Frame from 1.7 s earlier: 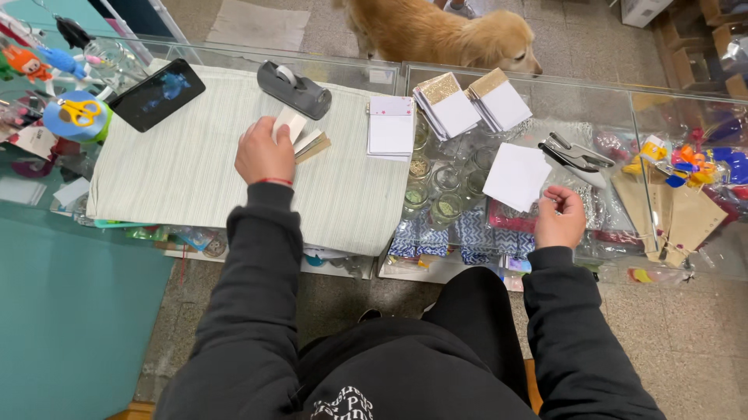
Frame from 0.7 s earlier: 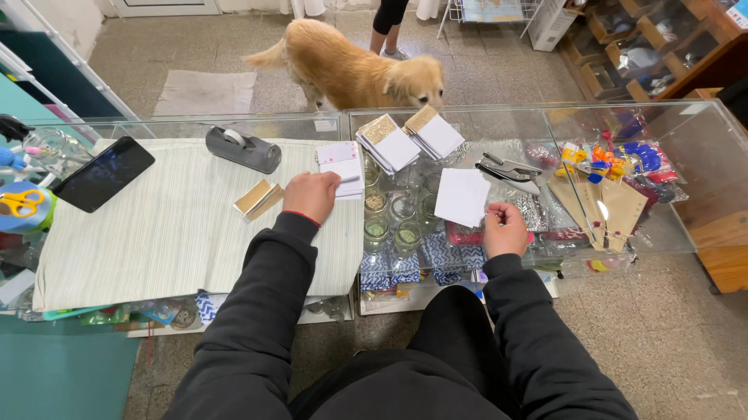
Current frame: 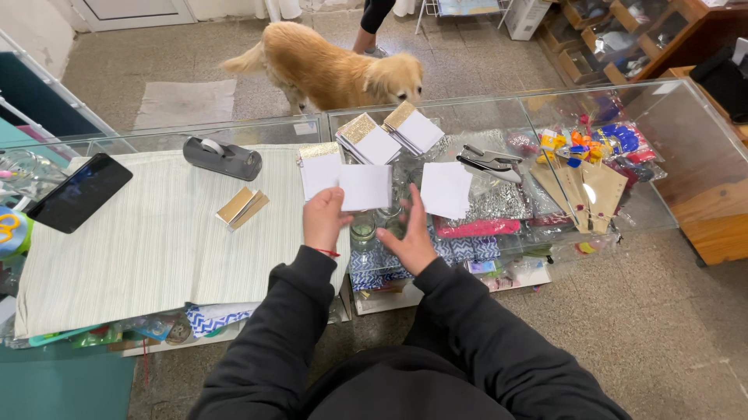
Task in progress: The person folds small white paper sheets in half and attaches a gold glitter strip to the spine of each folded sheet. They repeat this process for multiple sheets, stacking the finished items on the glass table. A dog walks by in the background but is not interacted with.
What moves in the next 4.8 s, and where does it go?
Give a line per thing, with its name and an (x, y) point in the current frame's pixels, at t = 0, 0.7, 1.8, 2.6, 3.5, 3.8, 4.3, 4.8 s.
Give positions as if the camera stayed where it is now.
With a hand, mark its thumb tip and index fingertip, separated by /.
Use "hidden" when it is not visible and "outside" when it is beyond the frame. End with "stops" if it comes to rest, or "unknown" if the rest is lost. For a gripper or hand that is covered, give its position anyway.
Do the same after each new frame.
small white paper pad: (365, 187) (391, 194) (371, 220) (374, 243) (371, 224) (373, 219) (382, 218) (382, 215)
white paper sheet: hidden hidden hidden (399, 203) (438, 189) stops
left hand: (339, 192)/(346, 190) (367, 205)/(369, 209) (361, 220)/(359, 215) (378, 228)/(380, 224) (365, 218)/(369, 212) (367, 212)/(370, 205) (374, 204)/(384, 202) (374, 206)/(383, 201)
right hand: (376, 229)/(414, 183) (387, 223)/(385, 211) (384, 219)/(386, 195) (384, 213)/(395, 215) (465, 189)/(442, 164) (425, 204)/(414, 180) (378, 255)/(381, 215) (379, 249)/(381, 215)

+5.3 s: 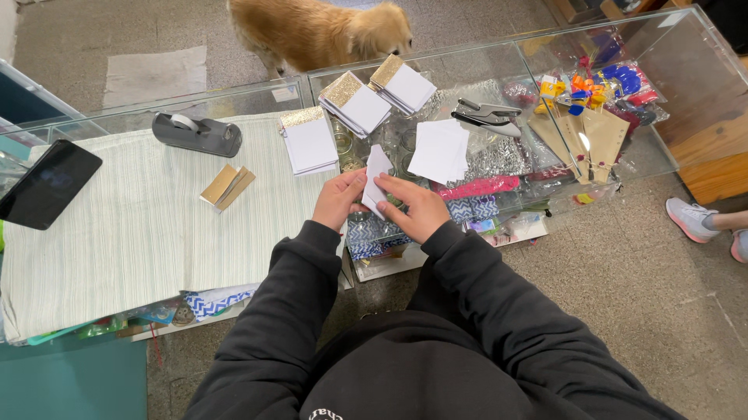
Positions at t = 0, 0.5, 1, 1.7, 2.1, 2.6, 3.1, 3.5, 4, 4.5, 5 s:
small white paper pad: (375, 181) (378, 173) (376, 184) (382, 200) (379, 199) (375, 186) (379, 193) (380, 197) (380, 207) (376, 208) (381, 198)
white paper sheet: hidden hidden (376, 166) (402, 158) (425, 127) (439, 143) stops
left hand: (365, 175)/(370, 169) (366, 177)/(371, 169) (374, 196)/(373, 168) (380, 196)/(385, 192) (378, 198)/(380, 195) (368, 177)/(377, 173) (372, 188)/(378, 174) (371, 187)/(375, 177) (381, 183)/(378, 184) (379, 183)/(375, 185) (385, 174)/(385, 175)
right hand: (379, 204)/(376, 181) (378, 205)/(377, 178) (391, 194)/(380, 182) (423, 147)/(419, 144) (453, 127)/(449, 118) (444, 172)/(434, 147) (394, 179)/(394, 161) (391, 177)/(388, 168) (385, 187)/(386, 180) (385, 187)/(387, 183) (392, 183)/(389, 177)

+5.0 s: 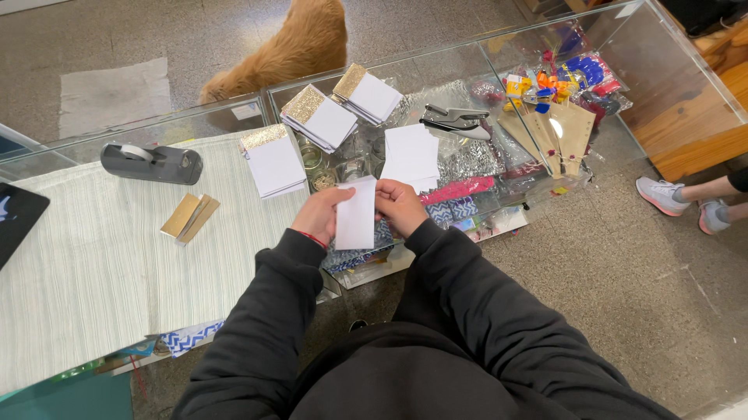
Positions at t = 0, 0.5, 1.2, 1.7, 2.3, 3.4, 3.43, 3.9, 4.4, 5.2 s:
small white paper pad: (355, 213) (366, 215) (367, 213) (372, 213) (373, 199) (376, 199) (376, 199) (374, 200) (373, 206) (367, 194)
left hand: (357, 190)/(357, 190) (361, 198)/(363, 203) (360, 196)/(364, 204) (364, 199)/(366, 204) (358, 201)/(363, 211) (362, 202)/(360, 206) (362, 202)/(360, 206) (363, 198)/(361, 204) (365, 200)/(364, 206) (349, 194)/(353, 193)
right hand: (365, 197)/(362, 191) (364, 194)/(366, 191) (361, 200)/(363, 191) (362, 199)/(364, 192) (376, 201)/(370, 197) (371, 204)/(368, 203) (370, 204)/(367, 203) (367, 200)/(366, 202) (369, 193)/(368, 198) (419, 179)/(418, 179)

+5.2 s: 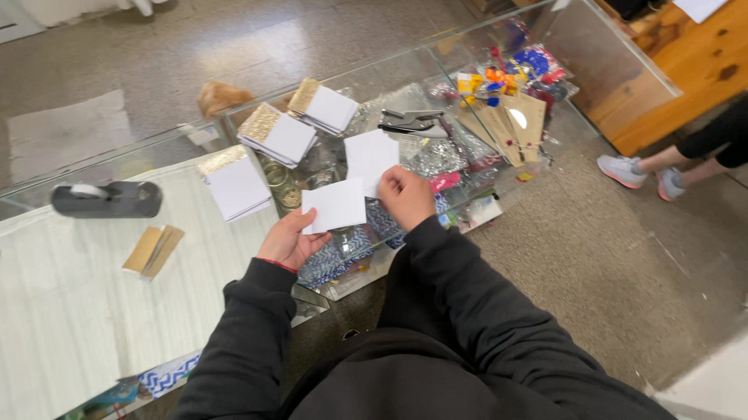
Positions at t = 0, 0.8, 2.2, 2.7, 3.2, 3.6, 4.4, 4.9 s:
small white paper pad: (334, 205) (348, 216) (372, 164) hidden hidden hidden hidden hidden
folded gold and white strip: hidden hidden (145, 223) (143, 249) stops
left hand: (316, 208)/(321, 207) (325, 213)/(327, 212) (126, 231)/(129, 226) (206, 212)/(204, 197) (371, 195)/(342, 163) (370, 189)/(341, 159) (363, 153)/(345, 127) (354, 153)/(345, 133)
right hand: (383, 185)/(382, 185) (384, 181)/(382, 165) (384, 177)/(392, 152) (384, 173)/(398, 150) (378, 182)/(383, 150) (373, 182)/(387, 149) (370, 205)/(383, 155) (372, 199)/(380, 159)

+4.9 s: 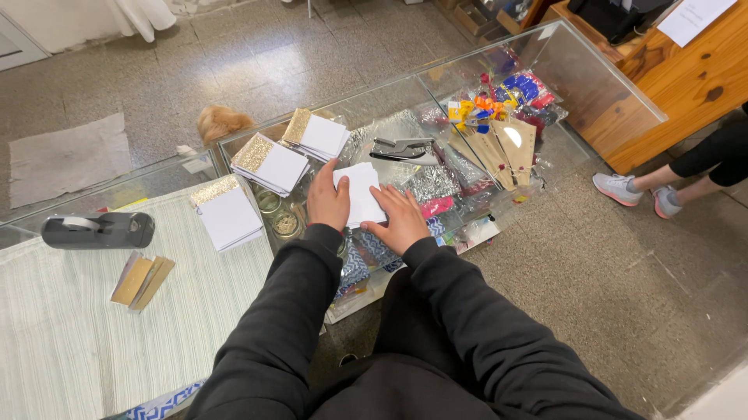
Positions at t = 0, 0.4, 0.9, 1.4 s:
stack of loose white sheets: (359, 195) (358, 189) (382, 186) (395, 184)
left hand: (345, 180)/(336, 161) (360, 201)/(334, 178) (388, 204)/(361, 179) (368, 176)/(361, 149)
right hand: (362, 226)/(370, 186) (366, 223)/(371, 191) (388, 220)/(395, 191) (392, 216)/(410, 177)

